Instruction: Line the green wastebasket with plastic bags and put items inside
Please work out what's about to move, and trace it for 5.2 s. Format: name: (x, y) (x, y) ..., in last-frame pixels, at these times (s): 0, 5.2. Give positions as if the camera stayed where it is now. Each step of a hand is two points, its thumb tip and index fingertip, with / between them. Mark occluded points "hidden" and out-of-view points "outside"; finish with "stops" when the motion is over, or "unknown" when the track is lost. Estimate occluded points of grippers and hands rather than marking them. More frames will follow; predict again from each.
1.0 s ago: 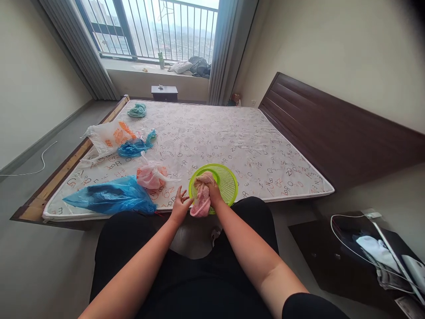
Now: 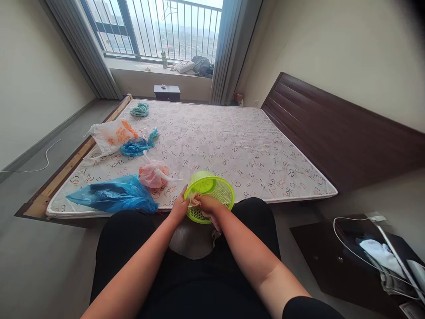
green plastic basket: (211, 195) (207, 176)
pink cloth: (212, 219) (187, 203)
left hand: (190, 198)/(188, 185) (188, 197)/(195, 199)
right hand: (195, 205)/(193, 201) (184, 192)/(183, 183)

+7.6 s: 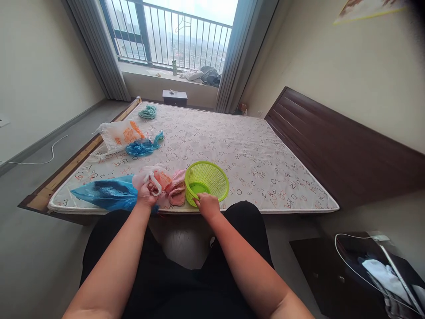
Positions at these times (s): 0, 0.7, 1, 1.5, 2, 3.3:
green plastic basket: (207, 183) (205, 174) stops
white plastic bag with orange print: (152, 181) (192, 189) (193, 189) (189, 195) (180, 193) (178, 198)
left hand: (152, 177)/(151, 179) (182, 193)/(175, 196) (193, 204)/(193, 206) (194, 190)/(198, 183) (158, 172)/(160, 175) (142, 170)/(141, 177)
right hand: (194, 199)/(198, 199) (219, 189)/(218, 181) (210, 188)/(213, 181) (211, 192)/(206, 187) (221, 187)/(220, 184) (223, 181)/(221, 189)

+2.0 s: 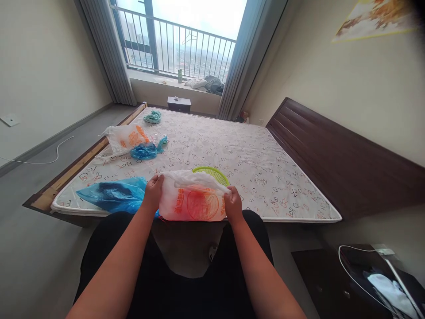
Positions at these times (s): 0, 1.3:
left hand: (165, 175)/(166, 179) (149, 173)/(148, 180)

